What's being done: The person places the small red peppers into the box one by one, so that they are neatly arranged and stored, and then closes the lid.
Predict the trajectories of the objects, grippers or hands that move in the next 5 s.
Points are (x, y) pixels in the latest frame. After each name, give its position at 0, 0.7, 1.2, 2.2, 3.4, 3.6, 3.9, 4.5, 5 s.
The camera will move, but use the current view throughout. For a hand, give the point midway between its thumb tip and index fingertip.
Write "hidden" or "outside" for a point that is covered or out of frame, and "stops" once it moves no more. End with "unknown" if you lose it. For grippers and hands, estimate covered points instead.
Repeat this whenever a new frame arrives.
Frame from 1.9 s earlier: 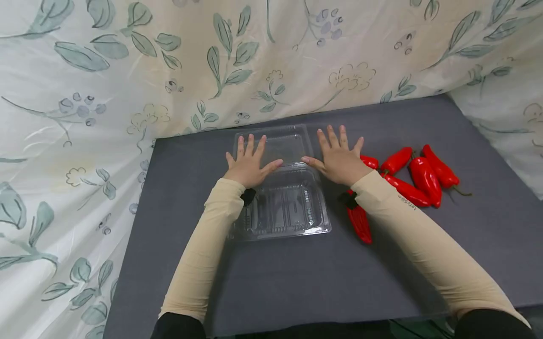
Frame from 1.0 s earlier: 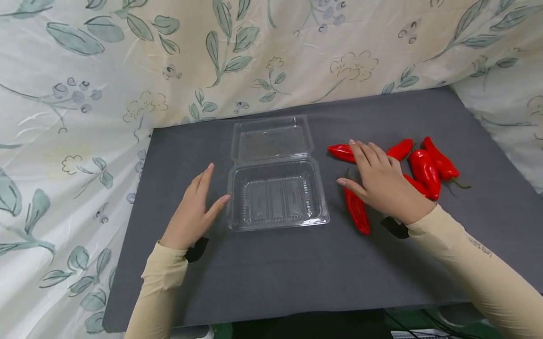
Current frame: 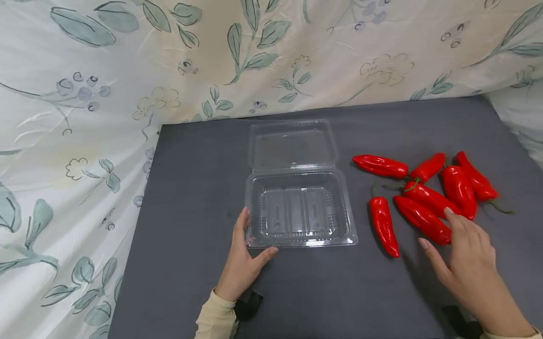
clear plastic clamshell box: (298, 185) (296, 184) (296, 188) (297, 201) stops
smooth red pepper: (422, 219) (422, 219) (422, 219) (422, 219) (422, 219) (422, 219) (428, 217) (428, 216) (434, 208)
left hand: (262, 227) (262, 226) (262, 230) (260, 250) (261, 245) stops

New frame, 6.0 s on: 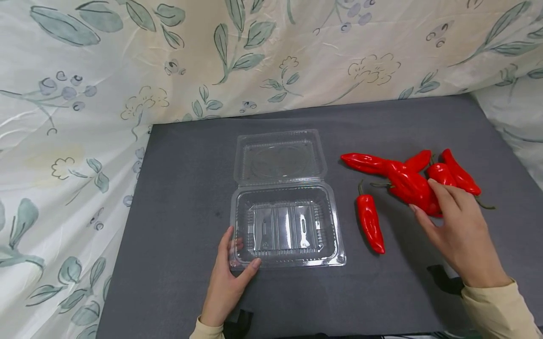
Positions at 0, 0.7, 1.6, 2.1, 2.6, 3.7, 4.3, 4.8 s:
smooth red pepper: (412, 187) (405, 176) (386, 165) (349, 161) (327, 163) (289, 173) (281, 185) (280, 191)
right hand: (426, 197) (421, 189) (400, 177) (367, 172) (345, 173) (306, 179) (295, 190) (293, 195)

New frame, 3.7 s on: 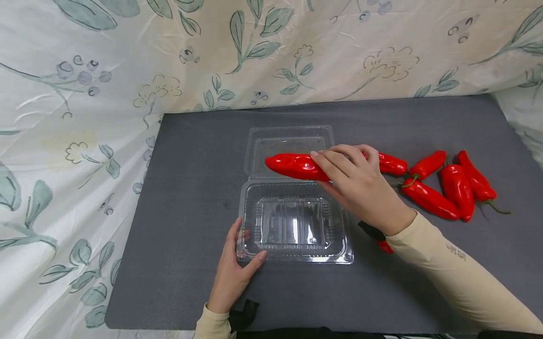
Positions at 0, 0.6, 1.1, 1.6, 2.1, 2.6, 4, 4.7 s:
smooth red pepper: (302, 167) (293, 179) (291, 185) (289, 190) (284, 194) (284, 197) (284, 201) (282, 203)
right hand: (319, 173) (307, 185) (303, 189) (300, 193) (296, 197) (295, 200) (298, 204) (296, 206)

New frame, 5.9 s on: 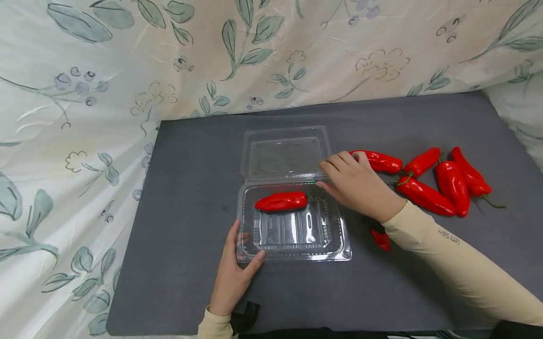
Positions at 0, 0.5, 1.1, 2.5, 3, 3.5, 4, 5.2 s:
right hand: (322, 177) (341, 171) (366, 166) (427, 158) (441, 155) (457, 156) (468, 159) (464, 162)

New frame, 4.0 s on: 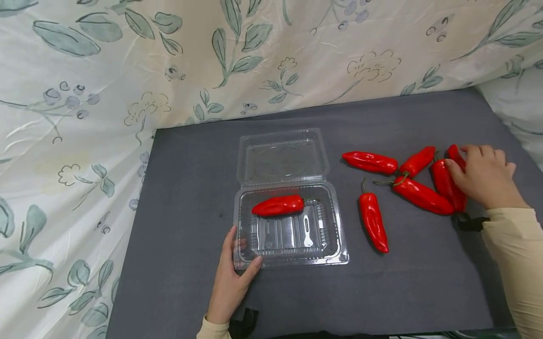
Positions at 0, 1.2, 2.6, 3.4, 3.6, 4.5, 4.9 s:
red pepper with pointed tip: (463, 167) (463, 167) (464, 165) (463, 157) (461, 153) (434, 142) (411, 144)
right hand: (463, 157) (459, 160) (467, 163) (467, 156) (465, 151) (438, 137) (417, 139)

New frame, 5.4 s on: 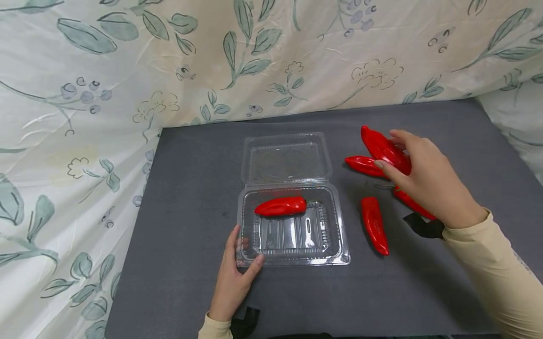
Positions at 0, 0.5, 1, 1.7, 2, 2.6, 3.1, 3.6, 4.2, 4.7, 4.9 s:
red pepper with pointed tip: (386, 152) (356, 159) (327, 176) (300, 194) (292, 200) (281, 214) (277, 223) stops
right hand: (389, 152) (357, 160) (328, 177) (300, 196) (292, 203) (281, 218) (279, 228) (280, 232) stops

